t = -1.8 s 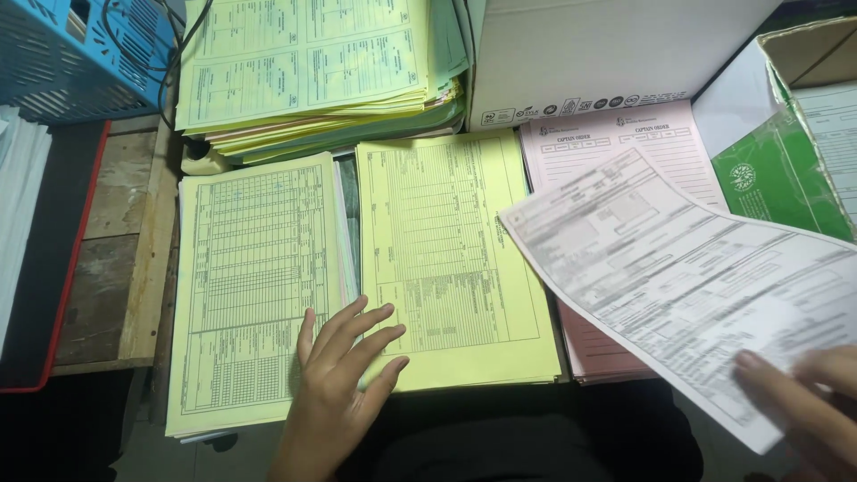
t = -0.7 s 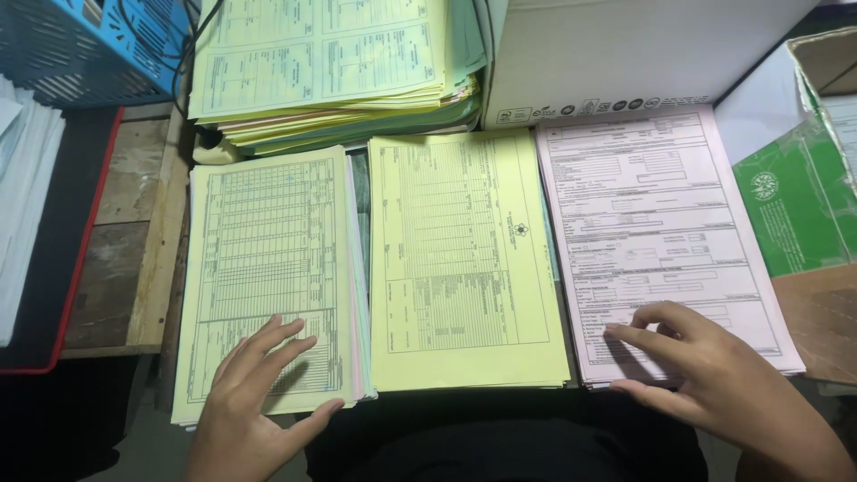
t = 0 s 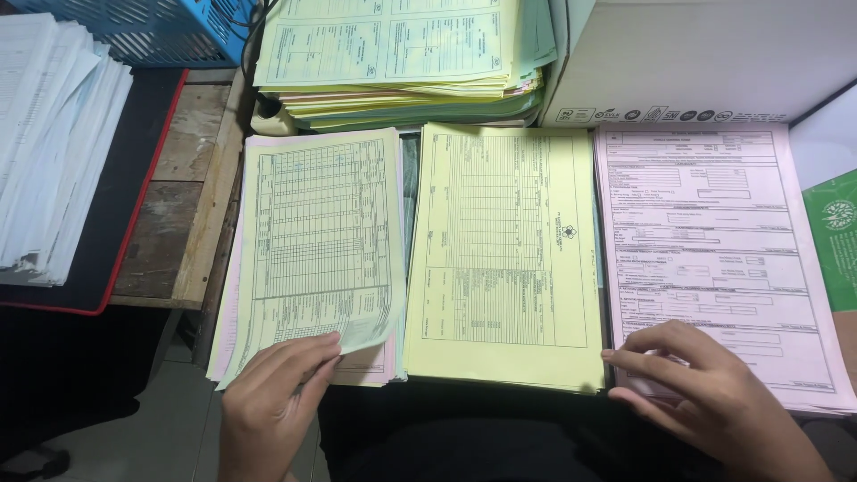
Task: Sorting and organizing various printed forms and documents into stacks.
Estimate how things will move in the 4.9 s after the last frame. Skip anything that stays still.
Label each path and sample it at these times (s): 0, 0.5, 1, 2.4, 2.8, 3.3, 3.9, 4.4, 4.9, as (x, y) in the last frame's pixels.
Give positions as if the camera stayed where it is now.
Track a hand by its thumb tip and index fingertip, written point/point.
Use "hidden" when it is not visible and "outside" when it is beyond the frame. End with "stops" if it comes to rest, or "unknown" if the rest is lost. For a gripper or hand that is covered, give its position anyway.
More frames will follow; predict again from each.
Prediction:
pale yellow form with dense tables: (319, 248) (414, 262) (510, 251) stops
pink form with gray print: (364, 364) (364, 364) (364, 364) (364, 364) (358, 237) (565, 252) (711, 258) (701, 258) (700, 252)
left hand: (339, 361)/(338, 349) (426, 392)/(450, 370) (436, 360)/(448, 354) (307, 394)/(316, 358) (375, 344)/(378, 340) (577, 379)/(584, 376) (611, 360)/(621, 358) (639, 407)/(643, 378) (544, 405)/(553, 387)
right hand: (615, 395)/(605, 354) (487, 354)/(475, 351) (595, 366)/(582, 361) (602, 422)/(581, 365) (576, 405)/(568, 364) (668, 385)/(641, 375) (797, 392)/(791, 385) (692, 422)/(697, 361) (700, 394)/(701, 352)

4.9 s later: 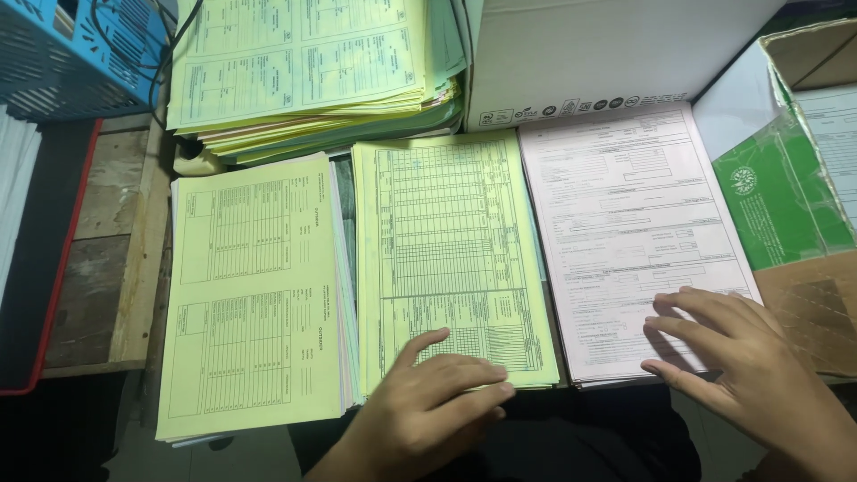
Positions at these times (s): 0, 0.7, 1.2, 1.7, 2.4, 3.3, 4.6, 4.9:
yellow form with two matching tables: (252, 291) (243, 298) (313, 285) (430, 262) (434, 255) stops
pink form with blue receipt tables: hidden (220, 291) (220, 291) (220, 291) (220, 291) (220, 291) (214, 296) (323, 292)
left hand: (498, 409)/(503, 391) (246, 423)/(248, 389) (446, 405)/(453, 396) (447, 377)/(447, 374) (436, 387)/(417, 345) (421, 402)/(421, 343) (307, 376)/(294, 364) (455, 422)/(468, 401)
right hand: (655, 369)/(650, 328) (570, 370)/(558, 347) (546, 380)/(567, 347) (559, 377)/(536, 357) (540, 371)/(519, 356) (516, 384)/(494, 352) (521, 403)/(499, 366) (500, 378)/(496, 373)

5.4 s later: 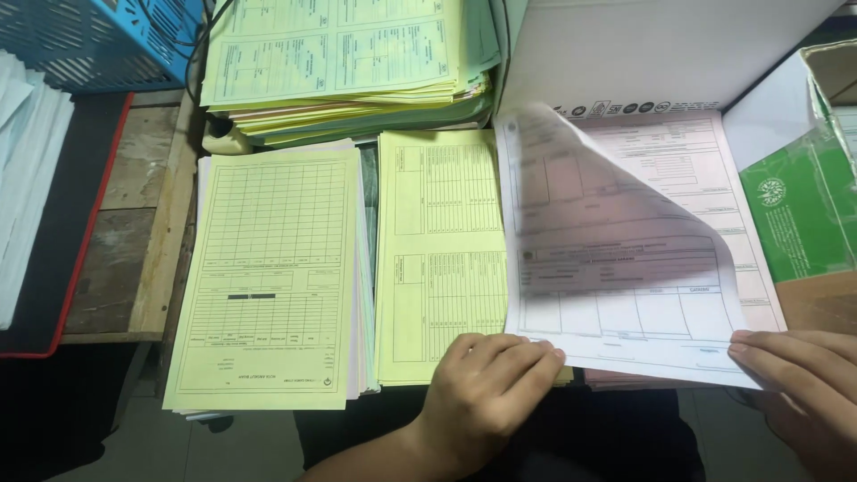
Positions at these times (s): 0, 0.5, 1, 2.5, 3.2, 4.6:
pink form with blue receipt tables: (619, 254) (656, 238) stops
yellow form with black bar: (265, 274) (265, 274) (265, 274) (275, 276) (410, 302) (497, 267)
left hand: (554, 356)/(557, 356) (600, 357)/(617, 346) (490, 359)/(475, 315) (268, 394)/(273, 371) (511, 456)/(501, 377) (461, 392)/(467, 369)
right hand: (755, 370)/(729, 346) (694, 390)/(711, 334) (620, 350)/(624, 305) (472, 441)/(471, 432) (543, 390)/(531, 306) (578, 341)/(573, 332)

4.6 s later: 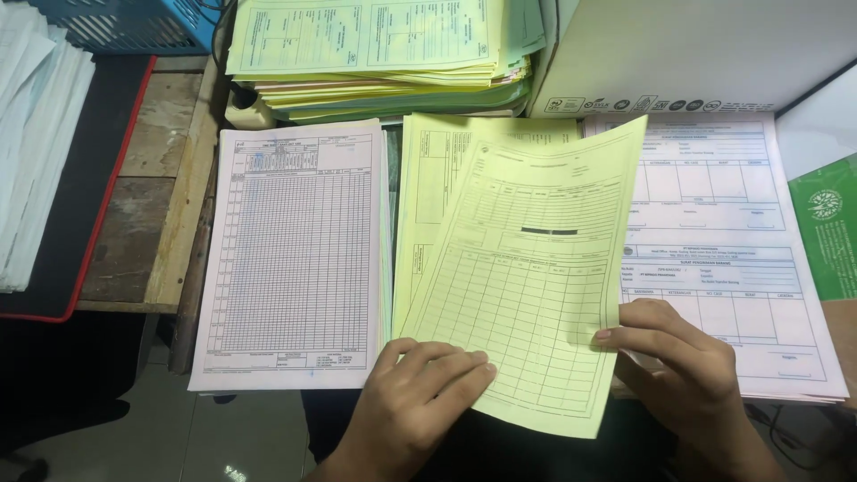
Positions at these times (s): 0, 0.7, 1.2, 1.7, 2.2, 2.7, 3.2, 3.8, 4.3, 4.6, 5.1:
yellow form with black bar: (525, 268) (497, 244) stops
left hand: (485, 399)/(491, 373) (478, 372)/(488, 323) (462, 400)/(444, 325) (378, 395)/(355, 319) (341, 395)/(343, 350) (426, 361)/(408, 296) (449, 200)/(402, 165) (470, 168)/(402, 168) (465, 168)/(399, 161) (463, 166)/(401, 172) (469, 177)/(403, 185)
right hand: (607, 353)/(603, 343) (588, 359)/(573, 334) (554, 388)/(548, 346) (558, 380)/(558, 349) (565, 375)/(561, 354) (564, 373)/(564, 353) (583, 320)/(587, 278) (586, 238)/(588, 240) (591, 189)/(607, 198) (593, 179)/(611, 183) (582, 221)/(577, 171)

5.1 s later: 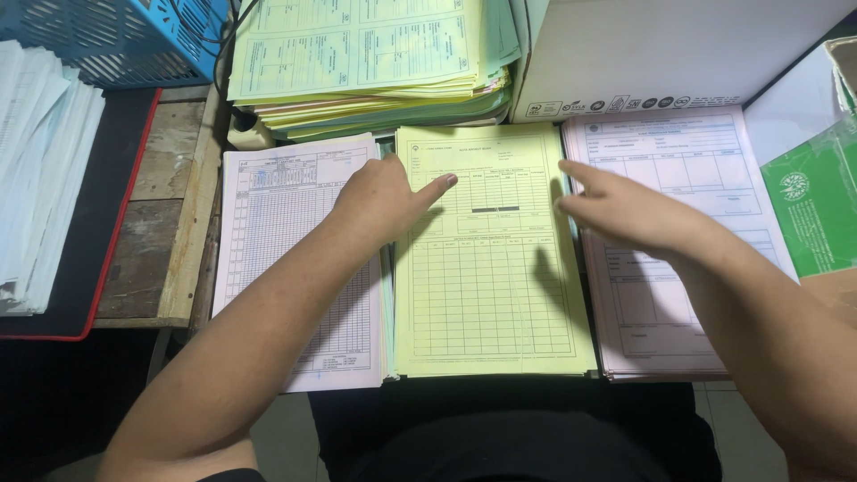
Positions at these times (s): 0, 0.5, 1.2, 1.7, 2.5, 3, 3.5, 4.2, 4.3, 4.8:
pink form with fine grid: (274, 230) (274, 230) (284, 263) (382, 275) (712, 237) (694, 234) (679, 233) stops
pale yellow form with dense tables: hidden hidden hidden (288, 265) (288, 265) (288, 265) (288, 265) (304, 262) (299, 258) (436, 247)
left hand: (455, 177)/(396, 190) (312, 405)/(315, 348) (301, 395)/(296, 390) (482, 392)/(474, 394) (626, 329)/(640, 326) (628, 393)/(656, 347) (348, 403)/(347, 336) (307, 383)/(315, 347) (278, 370)/(287, 337) (491, 369)/(500, 356)
right hand: (564, 210)/(558, 166) (532, 368)/(514, 356) (478, 408)/(460, 400) (493, 362)/(475, 367) (791, 379)/(785, 344) (724, 388)/(717, 327) (571, 456)/(530, 433) (527, 456)/(486, 431) (536, 447)/(492, 416) (548, 366)/(548, 356)

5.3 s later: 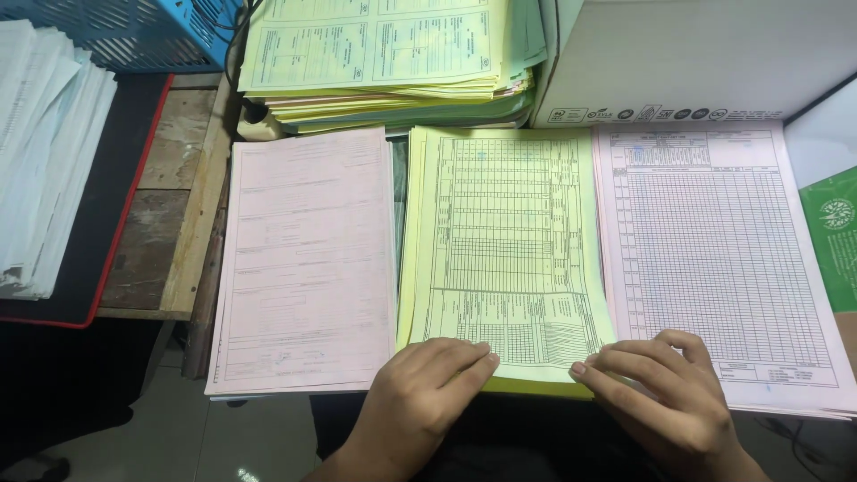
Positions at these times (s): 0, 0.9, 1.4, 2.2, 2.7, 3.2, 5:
pink form with faint print: (308, 254) (308, 254) (308, 254) (306, 266) (466, 264) (616, 228) (795, 316)
left hand: (489, 375)/(492, 360) (460, 378)/(470, 357) (424, 401)/(414, 326) (330, 378)/(315, 360) (535, 412)/(542, 406) (500, 320)/(508, 316) (718, 443)/(714, 430)
right hand: (596, 383)/(577, 365) (565, 384)/(548, 372) (543, 421)/(543, 359) (551, 426)/(532, 389) (569, 388)/(571, 373) (755, 328)/(754, 348) outside/(855, 392)

